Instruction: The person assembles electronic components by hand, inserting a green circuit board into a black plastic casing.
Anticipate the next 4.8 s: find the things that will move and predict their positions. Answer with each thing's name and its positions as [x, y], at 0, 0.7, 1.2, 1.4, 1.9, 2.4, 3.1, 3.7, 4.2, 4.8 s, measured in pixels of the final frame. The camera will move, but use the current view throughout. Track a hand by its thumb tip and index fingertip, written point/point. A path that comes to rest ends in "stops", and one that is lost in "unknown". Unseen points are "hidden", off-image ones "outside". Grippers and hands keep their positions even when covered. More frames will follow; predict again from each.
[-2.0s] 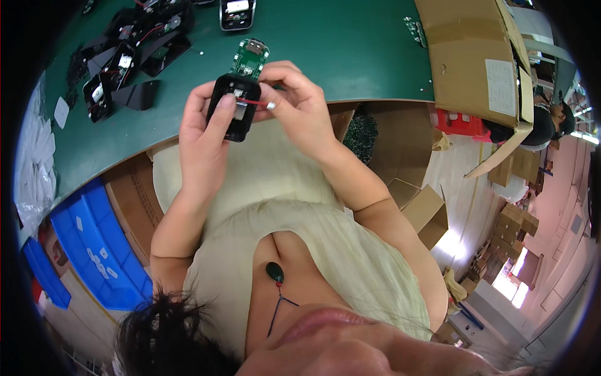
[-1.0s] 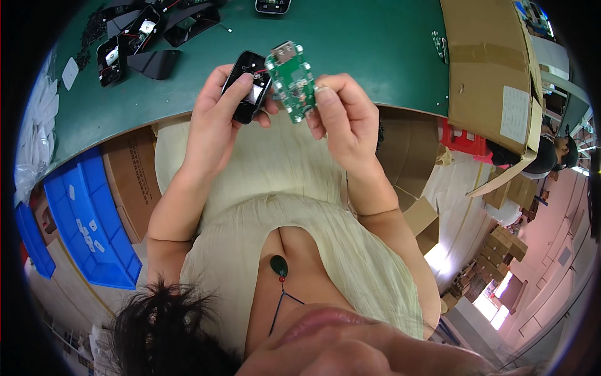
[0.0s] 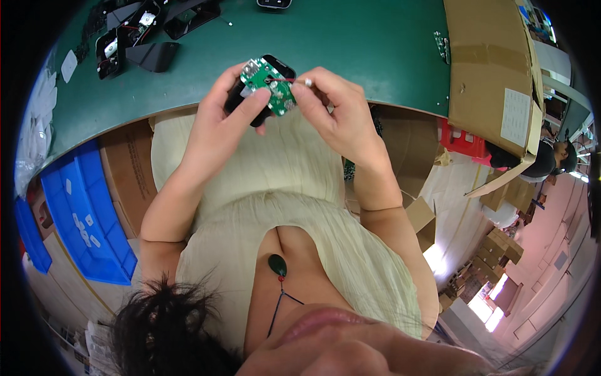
black plastic casing: [258, 90] [247, 92] [244, 93] [235, 91] [218, 100] [218, 101] [224, 94] [225, 81] [235, 69] [234, 67]
green circuit board: [269, 86] [267, 85] [262, 85] [255, 82] [246, 92] [241, 98] [247, 95] [250, 68] [253, 87] [250, 91]
left hand: [264, 86]/[265, 65] [265, 83]/[266, 73] [260, 85]/[258, 71] [254, 84]/[249, 67] [240, 93]/[238, 66] [232, 93]/[232, 80] [244, 92]/[241, 77] [223, 64]/[221, 34] [241, 72]/[248, 57] [230, 69]/[241, 59]
right hand: [296, 94]/[295, 88] [294, 76]/[295, 60] [287, 64]/[282, 58] [281, 64]/[276, 60] [279, 84]/[272, 81] [271, 97]/[265, 86] [270, 99]/[269, 92] [252, 79]/[254, 20] [252, 105]/[251, 77] [272, 89]/[259, 78]

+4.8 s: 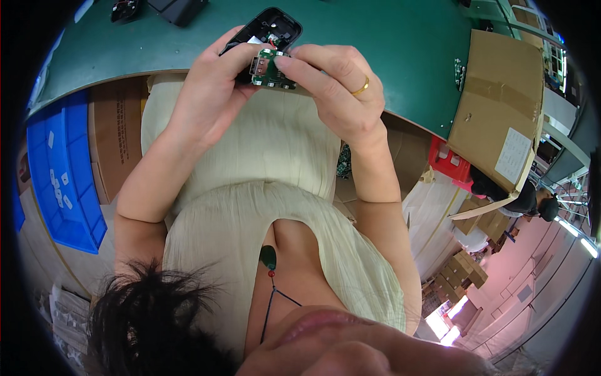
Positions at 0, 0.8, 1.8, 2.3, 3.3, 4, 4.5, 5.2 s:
black plastic casing: [263, 39] [280, 44] [278, 40] [289, 38] [316, 4] hidden hidden hidden
green circuit board: [274, 69] [274, 73] [292, 42] [299, 41] [319, 3] hidden hidden hidden
black plastic casing: hidden hidden hidden hidden hidden hidden outside [319, 49]
left hand: [259, 41]/[271, 34] [270, 54]/[286, 33] [260, 44]/[276, 16] [269, 42]/[283, 14] [321, 2]/outside outside outside [299, 56]/[327, 36]
right hand: [297, 73]/[292, 58] [297, 81]/[283, 72] [303, 58]/[302, 41] [307, 56]/[310, 39] [322, 18]/outside unknown

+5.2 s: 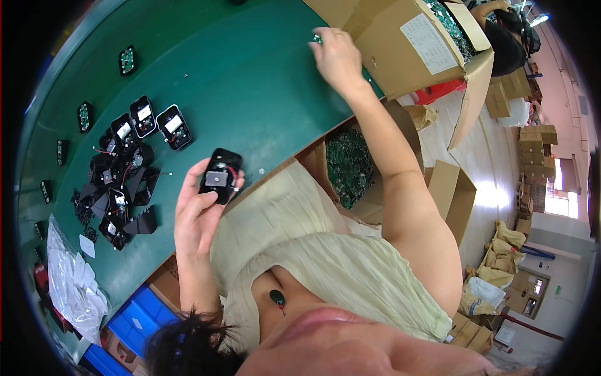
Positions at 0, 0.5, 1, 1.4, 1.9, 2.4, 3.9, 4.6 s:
black plastic casing: [221, 176] [205, 193] [205, 198] [208, 195] [210, 203] [218, 205] [196, 221] [195, 220]
green circuit board: [317, 39] [287, 65] [223, 166] [214, 200] [214, 188] [217, 199] [208, 208] [195, 200]
left hand: [214, 196]/[218, 160] [207, 182]/[208, 178] [201, 186]/[205, 184] [200, 185]/[207, 186] [205, 190]/[208, 184] [216, 203]/[219, 186] [202, 212]/[191, 202] [200, 210]/[191, 198]
right hand: [314, 41]/[321, 34] [299, 68]/[297, 70] [244, 169]/[237, 154] [235, 201]/[228, 187] [232, 189]/[227, 174] [233, 193]/[222, 178] [225, 198]/[218, 195] [221, 216]/[218, 208]

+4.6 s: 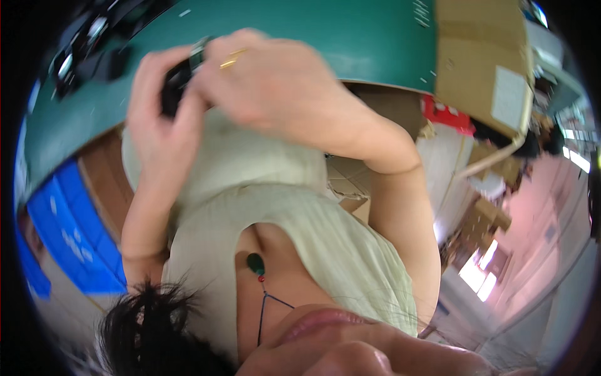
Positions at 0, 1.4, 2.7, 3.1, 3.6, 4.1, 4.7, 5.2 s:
black plastic casing: [180, 85] [192, 80] [191, 69] [189, 64] [182, 63] [184, 43] outside hidden
green circuit board: [199, 56] [214, 70] [203, 106] [208, 61] [200, 52] [196, 31] outside hidden
left hand: [195, 74]/[195, 51] [206, 85]/[206, 38] [205, 70]/[203, 48] [194, 66]/[195, 39] [189, 67]/[187, 36] [196, 52]/[192, 25] outside unknown
right hand: [221, 94]/[224, 82] [226, 102]/[234, 37] [237, 101]/[220, 92] [241, 68]/[230, 52] [239, 70]/[225, 49] [234, 60]/[220, 40] outside unknown

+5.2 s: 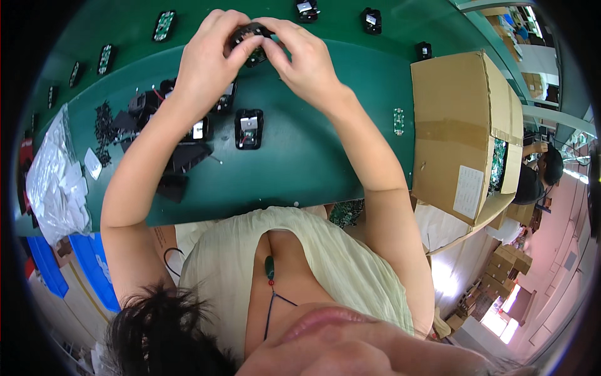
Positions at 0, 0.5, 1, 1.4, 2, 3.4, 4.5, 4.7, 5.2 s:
black plastic casing: [249, 43] [215, 7] [222, 8] stops
green circuit board: [251, 45] [215, 7] [222, 8] stops
black plastic casing: [306, 8] [295, 14] [261, 115] [248, 131] [267, 170] [237, 142] [241, 160] [247, 163] [228, 148]
green circuit board: [398, 121] [398, 121] [398, 121] [399, 118] [292, 145] [269, 146] [265, 154] [271, 159] [255, 147]
left hand: [259, 38]/[248, 24] [222, 15]/[215, 29] [258, 107]/[256, 98] [244, 123]/[247, 104] [259, 153]/[272, 142] [249, 131]/[247, 117] [261, 151]/[257, 132] [266, 157]/[261, 135] [249, 146]/[243, 120]
right hand: [265, 43]/[262, 25] [289, 28]/[302, 10] [293, 118]/[293, 114] [392, 118]/[408, 119] [306, 137]/[296, 128] [292, 143]/[295, 127] [279, 139]/[281, 128] [286, 133]/[284, 127] [278, 136]/[272, 134]

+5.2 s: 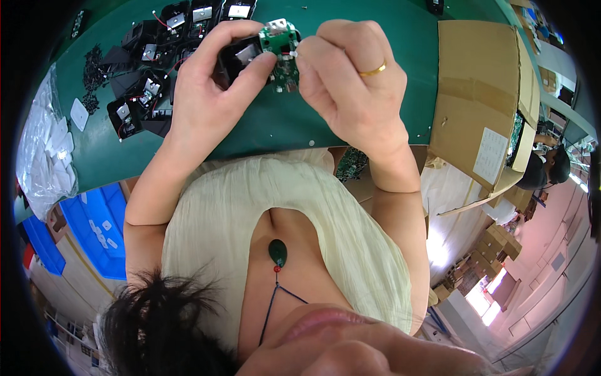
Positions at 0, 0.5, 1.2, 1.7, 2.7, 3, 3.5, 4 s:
black plastic casing: [244, 59] [242, 64] [234, 60] [240, 62] [242, 52] [252, 52] [262, 38] [255, 40]
green circuit board: [282, 55] [274, 58] [267, 53] [270, 58] [267, 36] [287, 28] [252, 67] [281, 42]
left hand: [269, 61]/[264, 33] [257, 57]/[261, 36] [252, 47]/[252, 26] [252, 56]/[258, 34] [260, 56]/[268, 35] [241, 46]/[252, 18] [246, 40]/[262, 27] [253, 41]/[255, 13]
right hand: [307, 51]/[305, 44] [297, 69]/[296, 60] [292, 61]/[287, 48] [297, 72]/[281, 61] [288, 52]/[280, 32] [287, 47]/outside [269, 83]/[264, 64] [292, 54]/[290, 45]

